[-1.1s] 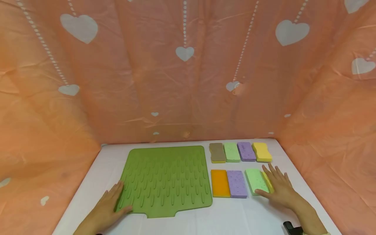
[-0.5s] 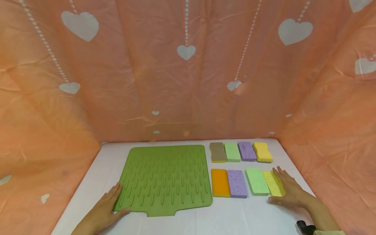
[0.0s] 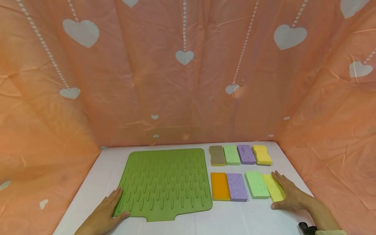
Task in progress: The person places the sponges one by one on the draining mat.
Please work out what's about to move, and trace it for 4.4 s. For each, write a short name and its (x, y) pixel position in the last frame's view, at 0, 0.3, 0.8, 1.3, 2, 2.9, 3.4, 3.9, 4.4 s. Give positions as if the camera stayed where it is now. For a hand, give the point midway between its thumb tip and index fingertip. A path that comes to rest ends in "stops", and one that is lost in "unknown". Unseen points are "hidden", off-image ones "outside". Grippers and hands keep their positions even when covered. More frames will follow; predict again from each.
flat yellow rectangular sponge: (274, 187) (274, 187) (274, 187) (278, 190) (280, 186) (241, 171) (219, 168) (208, 166) (196, 164)
right hand: (270, 190) (268, 189) (270, 189) (276, 191) (279, 188) (240, 173) (220, 170) (208, 167) (196, 165)

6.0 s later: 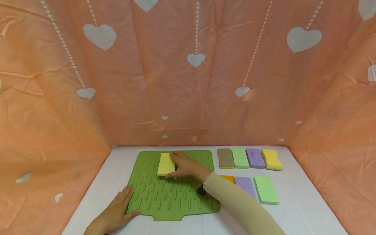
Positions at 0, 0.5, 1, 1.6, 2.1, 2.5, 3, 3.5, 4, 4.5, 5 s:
flat yellow rectangular sponge: (167, 164) (159, 162) (155, 162) (150, 162) stops
right hand: (165, 165) (158, 162) (153, 162) (149, 163) (149, 163) (155, 162) (172, 161) (188, 163) (208, 165) (229, 173) (246, 181)

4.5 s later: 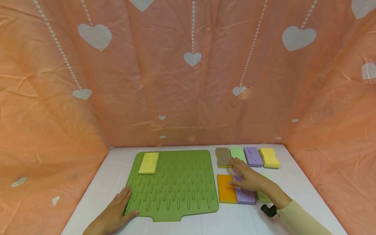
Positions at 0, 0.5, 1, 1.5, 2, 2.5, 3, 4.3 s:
light green rectangular sponge: (263, 192) (263, 192) (263, 192) (263, 192) (263, 192) (264, 188) (259, 181) (229, 171)
right hand: (227, 172) (244, 180) (256, 186) (259, 189) (261, 189) (261, 188) (257, 181) (227, 171)

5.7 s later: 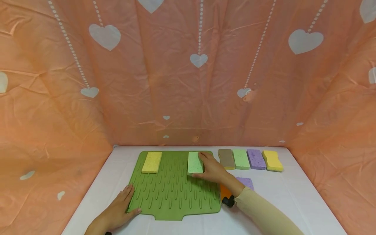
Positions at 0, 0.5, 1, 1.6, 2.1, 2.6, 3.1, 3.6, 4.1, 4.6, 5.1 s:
light green rectangular sponge: (196, 164) (185, 164) (179, 165) (178, 163) (171, 164) (169, 163) stops
right hand: (193, 164) (183, 163) (176, 165) (175, 163) (170, 163) (167, 163) (166, 162) (165, 162) (168, 159) (179, 155) (194, 154)

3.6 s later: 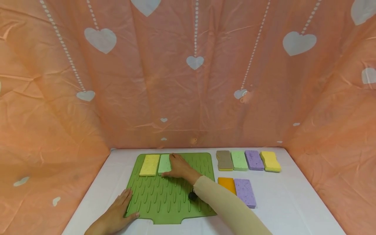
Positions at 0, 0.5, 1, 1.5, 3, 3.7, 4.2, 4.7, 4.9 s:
right hand: (163, 164) (166, 162) (177, 158) (192, 156) (236, 157) (254, 159) (262, 160) (263, 162) (265, 162)

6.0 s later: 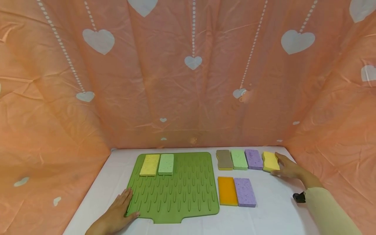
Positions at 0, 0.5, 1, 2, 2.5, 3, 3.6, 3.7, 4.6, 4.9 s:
yellow wavy-edged scrub sponge: (271, 162) (273, 163) (272, 161) (249, 157) (235, 157) (224, 156) (215, 157) (213, 157) (196, 160) (192, 160)
right hand: (272, 163) (274, 164) (274, 163) (250, 158) (236, 157) (225, 157) (216, 158) (215, 157) (197, 160) (192, 160)

